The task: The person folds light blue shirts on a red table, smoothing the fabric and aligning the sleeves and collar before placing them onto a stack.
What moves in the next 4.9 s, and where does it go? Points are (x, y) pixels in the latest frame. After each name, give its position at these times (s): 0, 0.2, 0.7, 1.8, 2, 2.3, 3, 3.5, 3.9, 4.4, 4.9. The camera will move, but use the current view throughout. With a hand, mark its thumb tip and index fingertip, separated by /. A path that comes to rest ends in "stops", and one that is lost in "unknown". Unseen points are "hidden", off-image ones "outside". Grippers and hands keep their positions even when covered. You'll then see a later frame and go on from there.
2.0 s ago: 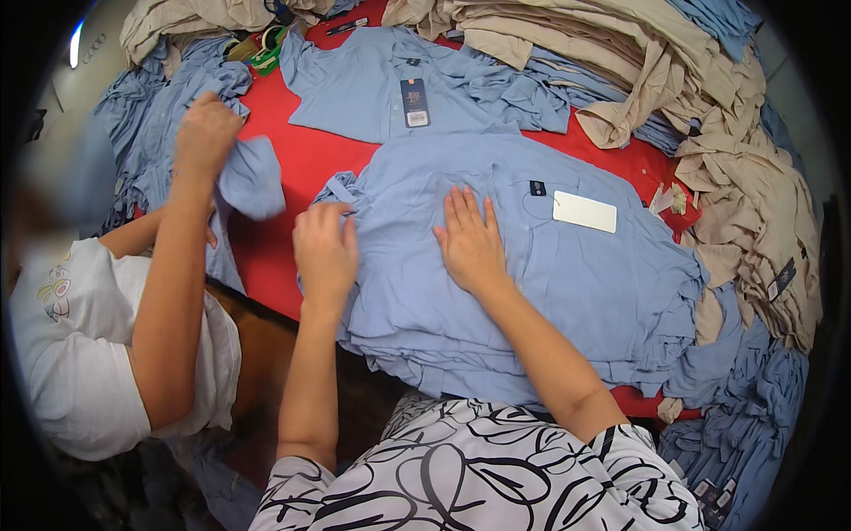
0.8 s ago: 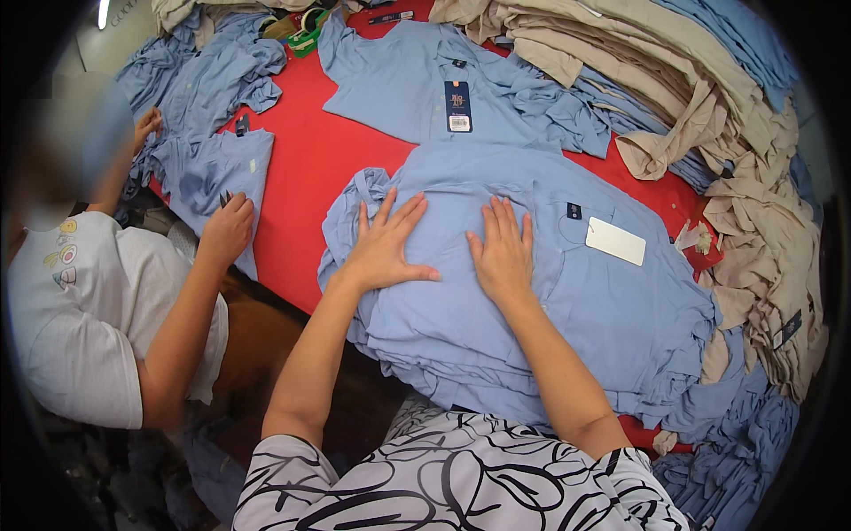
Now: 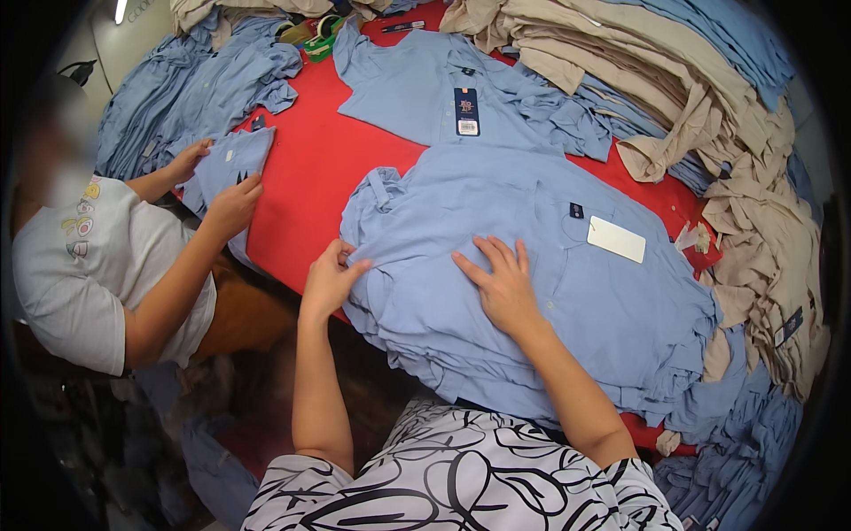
light blue long-sleeved shirt: (519, 272) (519, 269) (550, 286) (581, 289) (566, 300) (523, 294) (528, 268) (524, 270) (533, 272) (562, 282) (611, 234)
left hand: (364, 251)/(349, 249) (376, 221)/(363, 218) (487, 242)/(496, 220) (614, 345)/(625, 297) (622, 353)/(632, 301) (584, 323)/(590, 292) (559, 288)/(571, 280) (552, 295)/(567, 286) (549, 281)/(554, 271) (512, 323)/(507, 303) (377, 251)/(378, 259)
right hand: (483, 278)/(463, 256) (539, 260)/(523, 243) (595, 305)/(594, 284) (698, 314)/(701, 300) (703, 309)/(708, 303) (605, 338)/(617, 311) (618, 308)/(617, 292) (605, 310)/(608, 295) (630, 301)/(631, 282) (604, 320)/(610, 300) (688, 376)/(676, 371)

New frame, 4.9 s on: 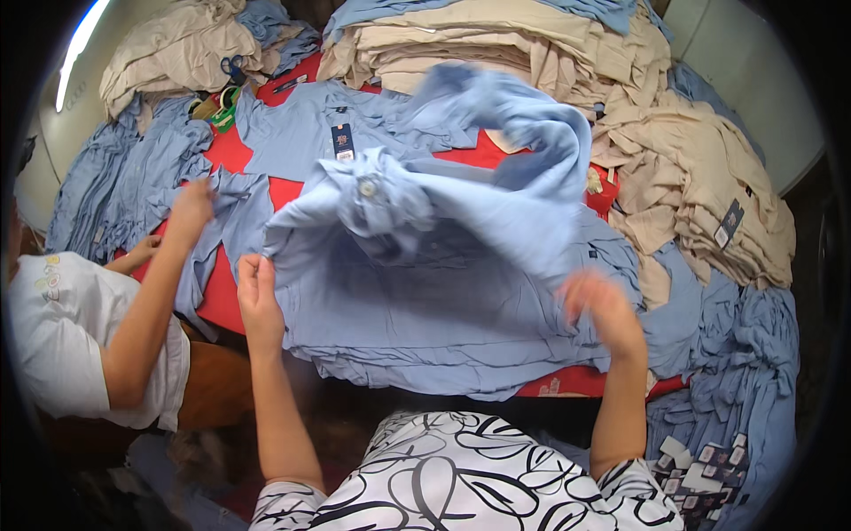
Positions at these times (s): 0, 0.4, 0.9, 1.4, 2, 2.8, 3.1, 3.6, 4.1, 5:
light blue long-sleeved shirt: (439, 192) (396, 236) (411, 425) (431, 267) (451, 269) (447, 234) (406, 169) (400, 210) (405, 53) (402, 233)
left hand: (267, 264)/(272, 272) (291, 290)/(283, 300) (160, 481)/(130, 449) (332, 265)/(324, 241) (451, 347)/(461, 320) (397, 171)/(400, 166) (385, 49)/(386, 54) (363, 120)/(376, 113) unknown
right hand: (595, 299)/(583, 300) (487, 310)/(486, 297) (705, 403)/(706, 390) (577, 289)/(570, 279) (561, 514)/(569, 527) (441, 299)/(440, 276) (462, 259)/(459, 222) (438, 259)/(442, 211) (669, 1)/outside (455, 267)/(440, 245)

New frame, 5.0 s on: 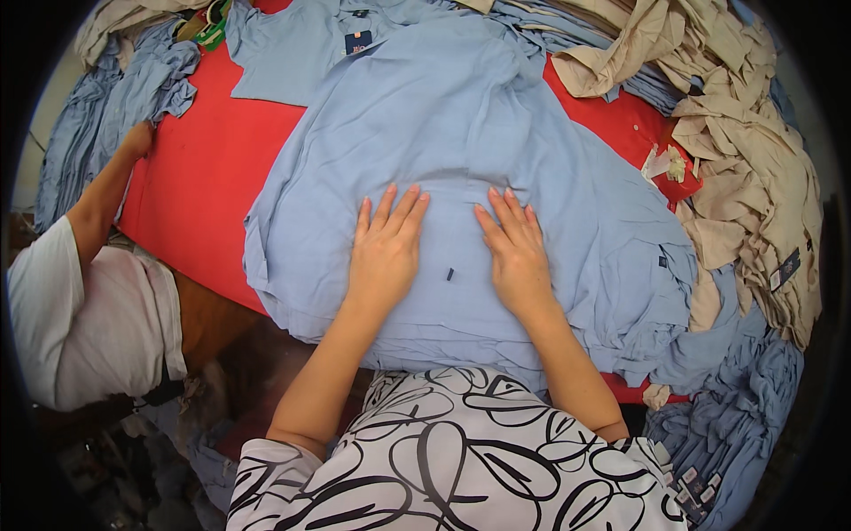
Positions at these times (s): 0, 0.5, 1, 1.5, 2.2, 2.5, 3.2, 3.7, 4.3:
light blue long-sleeved shirt: (432, 186) (442, 202) (431, 204) (385, 229) (461, 207) (455, 224) (441, 207) (416, 220) (132, 371)
left hand: (414, 228)/(422, 197) (449, 166)/(447, 135) (370, 176)/(358, 138) (172, 268)/(181, 260) (462, 379)/(489, 339) (412, 141)/(421, 121) (389, 163)/(392, 139) (186, 252)/(186, 173) unknown
right hand: (498, 239)/(483, 209) (501, 164)/(502, 141) (505, 129)/(516, 114) (372, 92)/(357, 87) (656, 184)/(656, 168) (483, 163)/(494, 132) (528, 177)/(525, 160) (433, 314)/(459, 268) (365, 312)/(355, 271)

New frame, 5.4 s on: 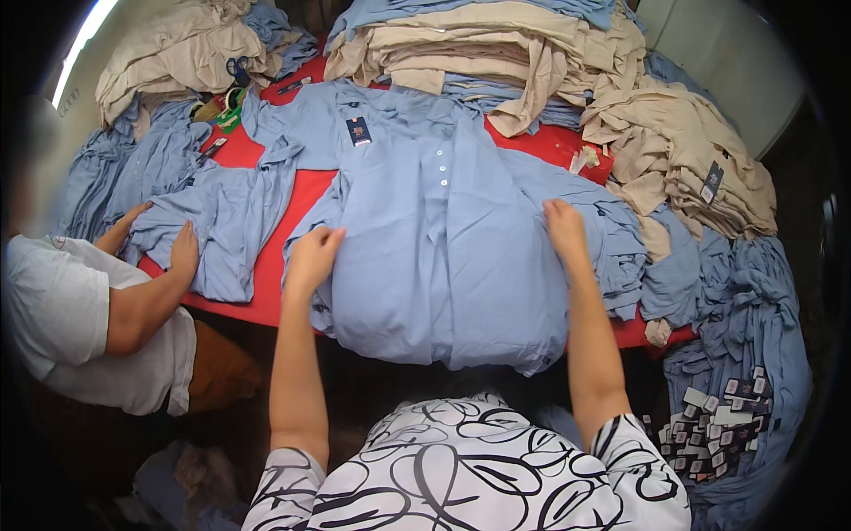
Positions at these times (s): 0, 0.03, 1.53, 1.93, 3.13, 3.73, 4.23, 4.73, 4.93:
light blue long-sleeved shirt: (443, 252) (442, 252) (474, 60) outside hidden hidden hidden hidden hidden
light blue long-sleeved shirt: (490, 220) (490, 220) (490, 220) (490, 220) (490, 220) (461, 215) (460, 237) (449, 259) (463, 285)
left hand: (334, 244)/(327, 246) (344, 237)/(335, 240) outside outside (320, 166)/(328, 152) (344, 287)/(325, 280) (279, 313)/(275, 312) (343, 322)/(333, 313) (342, 404)/(332, 397)
right hand: (544, 211)/(544, 215) (535, 207)/(541, 210) (708, 29)/(702, 14) outside unknown

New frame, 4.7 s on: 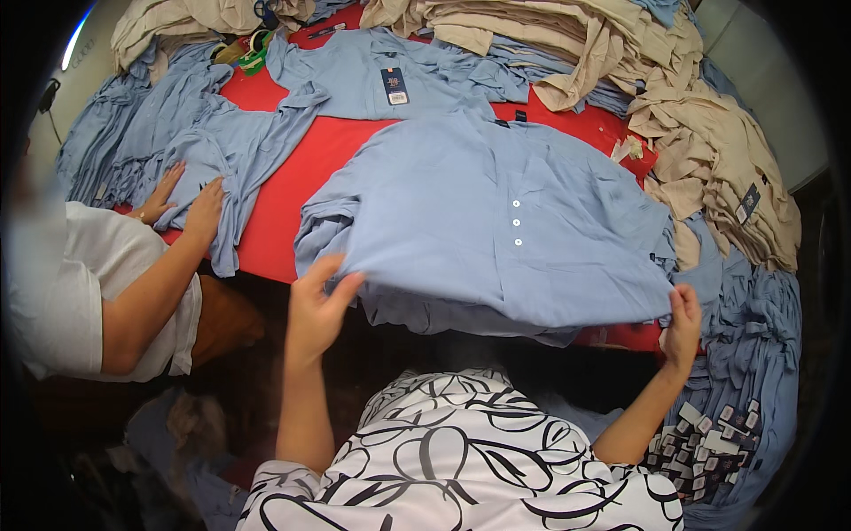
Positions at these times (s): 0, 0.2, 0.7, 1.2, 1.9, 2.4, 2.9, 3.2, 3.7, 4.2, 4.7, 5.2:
light blue long-sleeved shirt: (492, 232) (503, 263) (494, 238) (493, 236) (489, 231) (497, 247) (503, 253) (507, 246) (512, 245) (505, 249) (504, 242) (499, 248)
left hand: (363, 287)/(352, 275) (350, 376)/(340, 367) (343, 194)/(331, 217) (319, 167)/(350, 157) (240, 149)/(261, 130) (451, 208)/(456, 190) (449, 225)/(459, 197) (516, 268)/(524, 228) (516, 252)/(520, 198) (483, 232)/(477, 202) (486, 228)/(469, 189) (442, 254)/(429, 247)
right hand: (668, 297)/(666, 300) (670, 330)/(671, 333) (428, 189)/(437, 164) (429, 186)/(443, 161) (441, 183)/(454, 158) (673, 263)/(639, 241) (624, 319)/(630, 313) (639, 299)/(638, 290) (648, 219)/(651, 216) (667, 223)/(668, 224) (580, 245)/(575, 228) (618, 258)/(618, 247)

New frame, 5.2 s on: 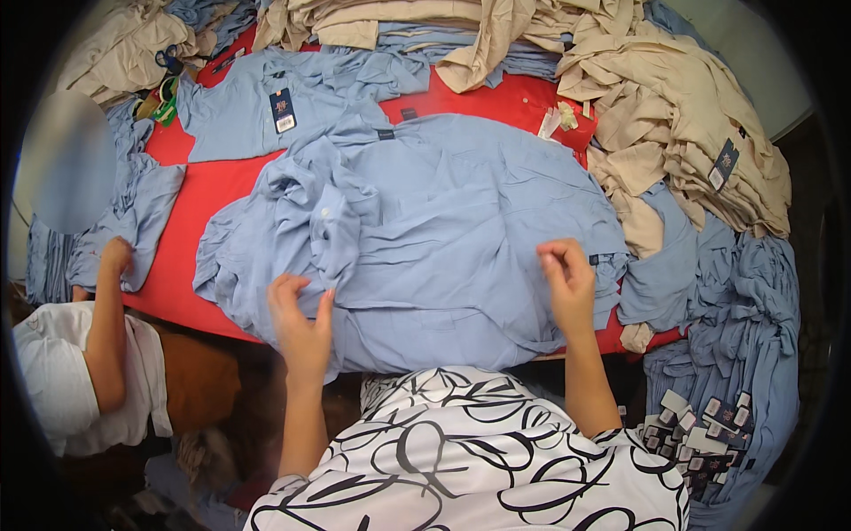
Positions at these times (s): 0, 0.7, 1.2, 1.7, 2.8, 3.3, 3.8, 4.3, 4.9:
light blue long-sleeved shirt: (419, 259) (396, 297) (525, 492) (396, 233) (394, 261) (316, 156) (384, 253) (383, 255) (354, 260)
left hand: (327, 296)/(310, 293) (204, 387)/(226, 380) outside (182, 208)/(191, 174) (233, 339)/(236, 310) (74, 103)/(81, 101) (232, 317)/(226, 307) (200, 297)/(199, 287) (194, 314)/(194, 282)
right hand: (539, 266)/(540, 252) (615, 332)/(620, 311) (718, 309)/(721, 275) (601, 102)/(574, 85) (631, 249)/(630, 238) (743, 90)/(725, 80) (557, 316)/(563, 296) (547, 334)/(552, 327) (548, 347)/(538, 316)

